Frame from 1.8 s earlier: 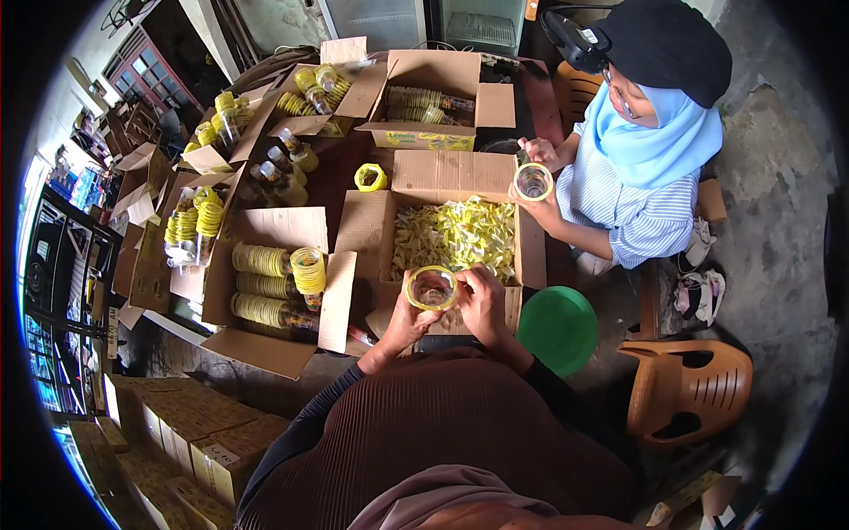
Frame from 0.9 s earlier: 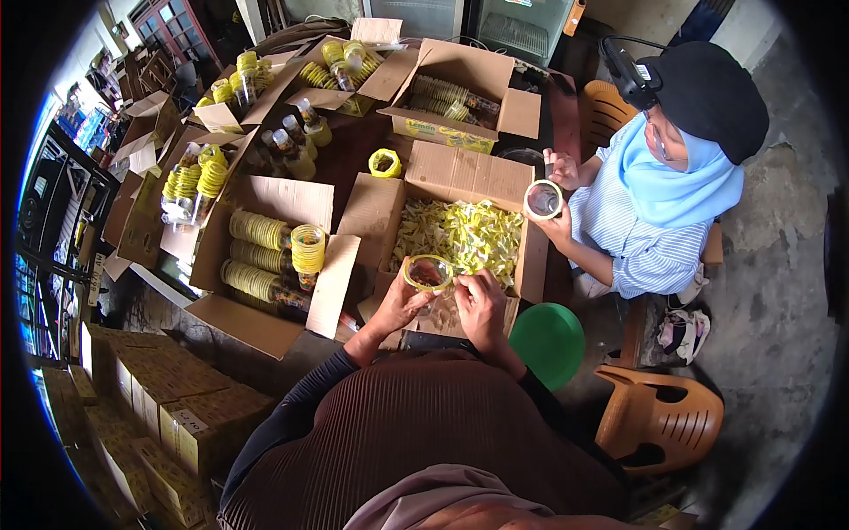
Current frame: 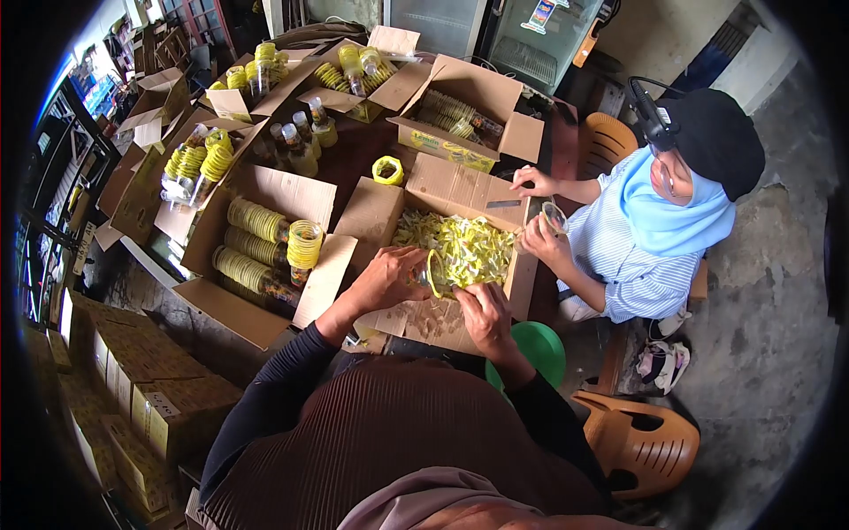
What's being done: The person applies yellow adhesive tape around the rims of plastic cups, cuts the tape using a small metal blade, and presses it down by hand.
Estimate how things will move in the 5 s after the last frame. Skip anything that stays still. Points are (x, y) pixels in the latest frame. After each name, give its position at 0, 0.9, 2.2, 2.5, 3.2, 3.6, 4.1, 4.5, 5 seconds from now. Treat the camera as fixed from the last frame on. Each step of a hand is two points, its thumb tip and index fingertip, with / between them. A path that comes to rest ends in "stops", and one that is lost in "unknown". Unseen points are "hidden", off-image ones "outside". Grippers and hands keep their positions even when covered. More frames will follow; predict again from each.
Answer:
clear plastic cup with yellow rim: (424, 273) (414, 275) (428, 282) (419, 283) (396, 288) (405, 295) (407, 305) (335, 252) (293, 195)
small metal blade: (448, 294) (439, 294) (459, 269) (438, 290) (438, 296) (426, 290) (422, 296) (440, 300) (448, 305)
left hand: (427, 293)/(426, 256) (421, 294)/(421, 269) (434, 303)/(432, 266) (419, 301)/(418, 263) (410, 310)/(398, 268) (410, 312)/(401, 273) (408, 323)/(405, 289) (346, 263)/(335, 231) (311, 199)/(298, 177)
right hand: (462, 296)/(458, 287) (453, 298)/(449, 290) (467, 280)/(469, 275) (453, 290)/(454, 287) (444, 300)/(451, 297) (430, 292)/(440, 290) (423, 296)/(432, 301) (454, 285)/(448, 291) (462, 302)/(466, 307)

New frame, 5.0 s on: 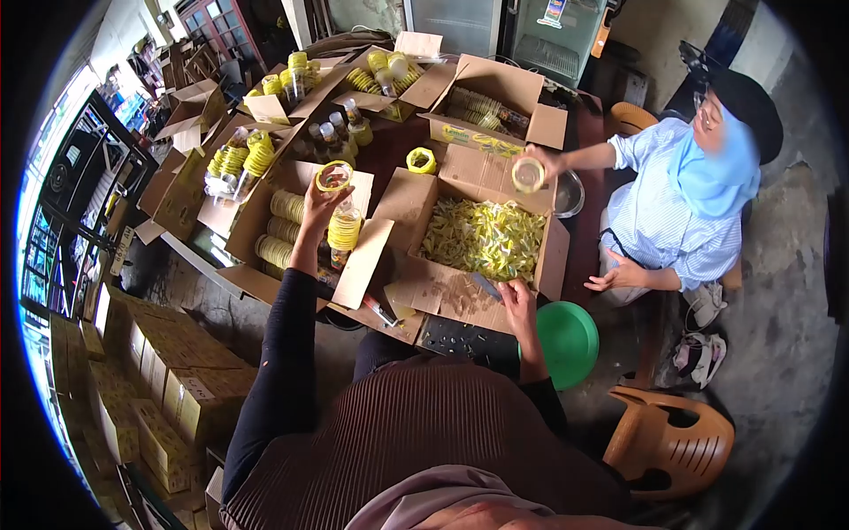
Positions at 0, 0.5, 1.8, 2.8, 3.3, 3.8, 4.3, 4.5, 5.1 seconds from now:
clear plastic cup with yellow rim: (334, 180) (339, 221) hidden (336, 225) stops
clear plastic cup with yellow rim: (421, 160) (421, 160) (427, 160) (412, 155) (419, 250) (419, 269) (434, 275) stops
small metal blade: (486, 285) (489, 289) (487, 282) (483, 288) (489, 278) (479, 280) (462, 283) (465, 284) (472, 283)
left hand: (352, 184)/(338, 165) (361, 215)/(338, 201) (431, 172)/(427, 140) (414, 169)/(412, 132) (424, 270)/(430, 225) (427, 289)/(419, 251) (442, 291)/(434, 259) (449, 291)/(433, 265) (451, 290)/(452, 274)
right hand: (499, 281)/(503, 286) (496, 303)/(502, 305) (487, 330)/(491, 324) (488, 290)/(495, 286) (494, 285)/(502, 277) (488, 277)/(489, 275) (479, 290)/(473, 283) (480, 292)/(476, 286) (484, 287)/(482, 283)

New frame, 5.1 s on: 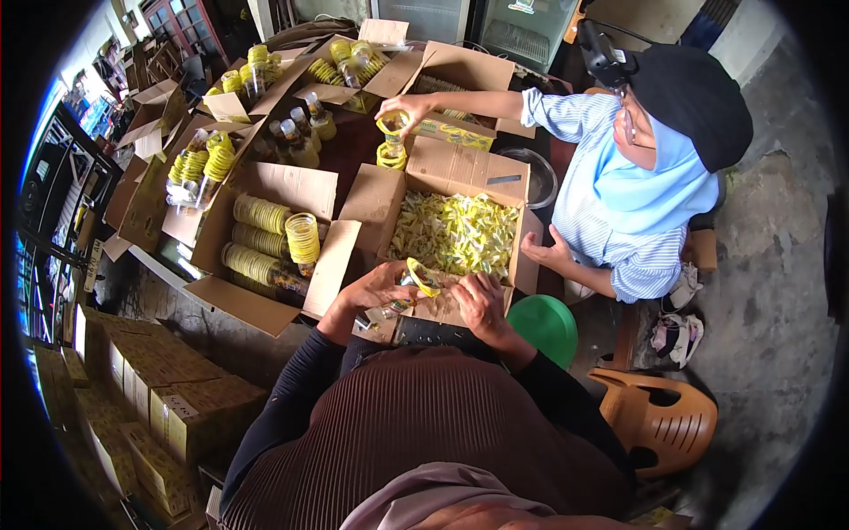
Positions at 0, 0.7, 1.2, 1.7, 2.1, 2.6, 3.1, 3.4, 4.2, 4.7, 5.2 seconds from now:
clear plastic cup with yellow rim: (409, 285) (414, 291) (416, 284) (431, 260) (425, 253) (421, 247) (417, 248) (420, 251) (414, 250) (417, 253) (420, 252)
small metal blade: (443, 286) (447, 282) (447, 269) (472, 260) (459, 265) (445, 287) (440, 275) stops
left hand: (422, 295)/(422, 277) (426, 293)/(434, 288) (420, 277)/(435, 281) (435, 280)/(429, 237) (424, 259)/(439, 237) (421, 250)/(436, 229) (412, 250)/(432, 223) (415, 255)/(435, 231) (409, 252)/(423, 228) (415, 250)/(429, 231) (420, 249)/(433, 230)
right hand: (456, 289)/(453, 286) (458, 290)/(457, 285) (455, 276)/(456, 271) (474, 267)/(477, 263) (463, 269)/(461, 269) (439, 284)/(439, 279) (447, 285)/(446, 276) (451, 284)/(449, 275) (448, 283)/(451, 280) stops

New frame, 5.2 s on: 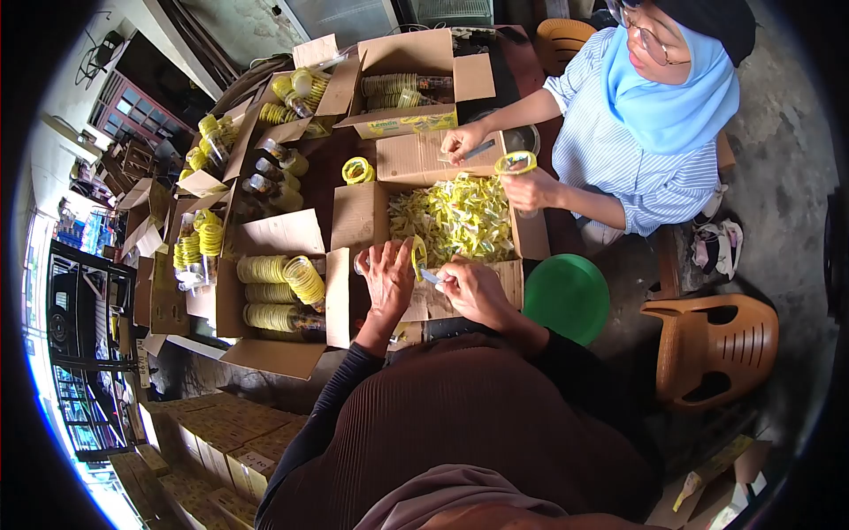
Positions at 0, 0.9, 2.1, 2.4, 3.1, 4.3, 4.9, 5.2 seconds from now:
clear plastic cup with yellow rim: (405, 260) (409, 264) (406, 260) (408, 265) (407, 267) (417, 285) stops
left hand: (405, 256)/(408, 234) (413, 265)/(416, 242) (405, 256)/(409, 236) (409, 265)/(411, 242) (411, 278)/(406, 257) (426, 307)/(424, 279) (424, 320)/(430, 293) (425, 313)/(429, 280)
right hand: (442, 282)/(446, 275) (442, 283)/(446, 281) (437, 285)/(440, 281) (439, 286)/(440, 284) (440, 279)/(437, 273) (445, 262)/(438, 259) (449, 269)/(445, 266) (453, 265)/(449, 262)

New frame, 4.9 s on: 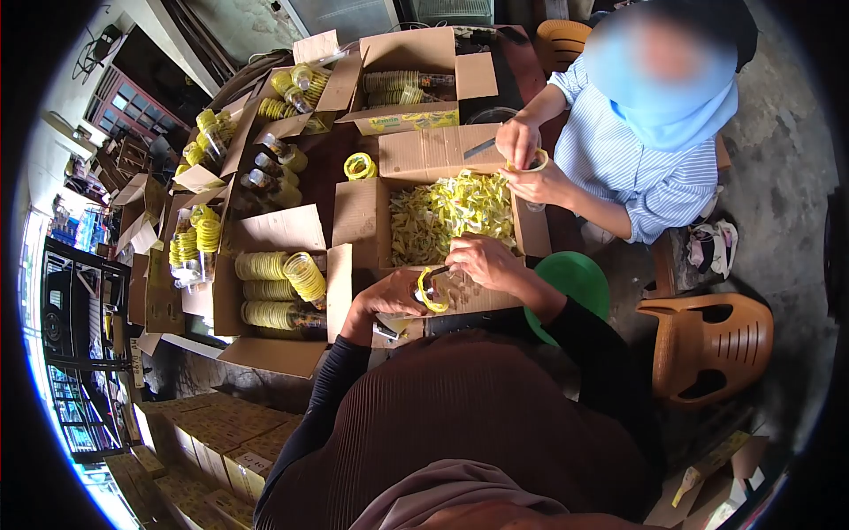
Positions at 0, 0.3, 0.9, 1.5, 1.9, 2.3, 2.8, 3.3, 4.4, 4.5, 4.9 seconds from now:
clear plastic cup with yellow rim: (427, 290) (427, 285) (423, 273) (430, 280) (423, 274) (425, 278) (439, 294) (428, 289) (420, 307) (416, 303) (407, 291)
small metal blade: (438, 270) (442, 263) (446, 271) (451, 266) (452, 269) (452, 268) (443, 272) (457, 272) stops
left hand: (431, 315)/(436, 288) (432, 308)/(435, 275) (434, 294)/(430, 269) (440, 298)/(438, 278) (437, 293)/(429, 266) (436, 297)/(429, 264) (443, 318)/(446, 282) (434, 310)/(430, 276) (437, 322)/(423, 294) (431, 316)/(417, 289) (416, 310)/(395, 275)
right hand: (456, 264)/(452, 261) (460, 260)/(456, 257) (464, 273)/(459, 265) (454, 266)/(452, 262) (460, 270)/(462, 262) (456, 262)/(467, 253) (438, 275)/(454, 272) (455, 260)/(471, 260) (497, 214)/(501, 225) (479, 230)/(490, 237) (461, 243)/(469, 222)

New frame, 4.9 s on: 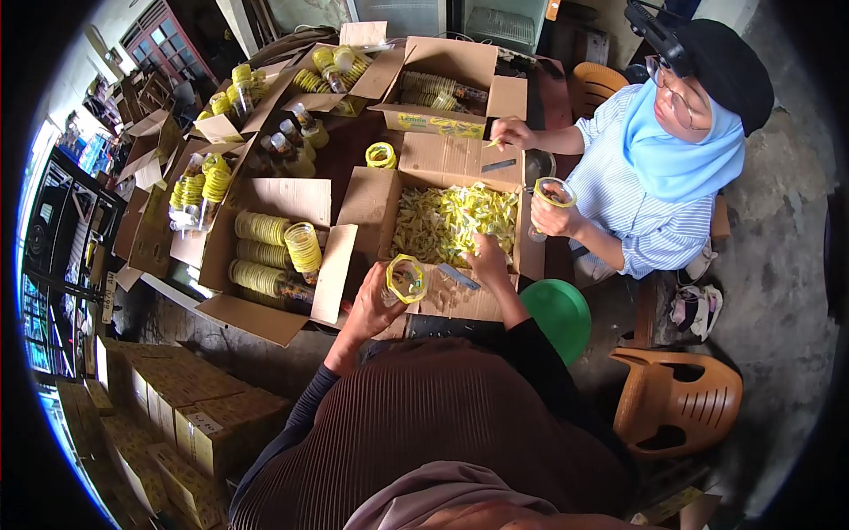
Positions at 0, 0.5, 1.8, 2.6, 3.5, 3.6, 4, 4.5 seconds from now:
clear plastic cup with yellow rim: (405, 280) (402, 282) (429, 271) (390, 264) (402, 272) (399, 269) (399, 278) (400, 282)
small metal blade: (458, 277) (450, 265) (457, 259) (460, 273) (454, 269) (456, 268) (441, 270) (425, 280)
left hand: (409, 300)/(397, 262) (404, 290)/(395, 262) (441, 284)/(440, 270) (408, 276)/(388, 249) (411, 293)/(396, 251) (410, 291)/(397, 250) (406, 288)/(388, 255) (401, 285)/(405, 256)
right hand: (462, 250)/(474, 232) (452, 267)/(461, 252) (451, 254)/(458, 260) (463, 241)/(465, 219) (458, 275)/(467, 263) (462, 270)/(469, 262) (453, 274)/(453, 265) (443, 281)/(441, 274)

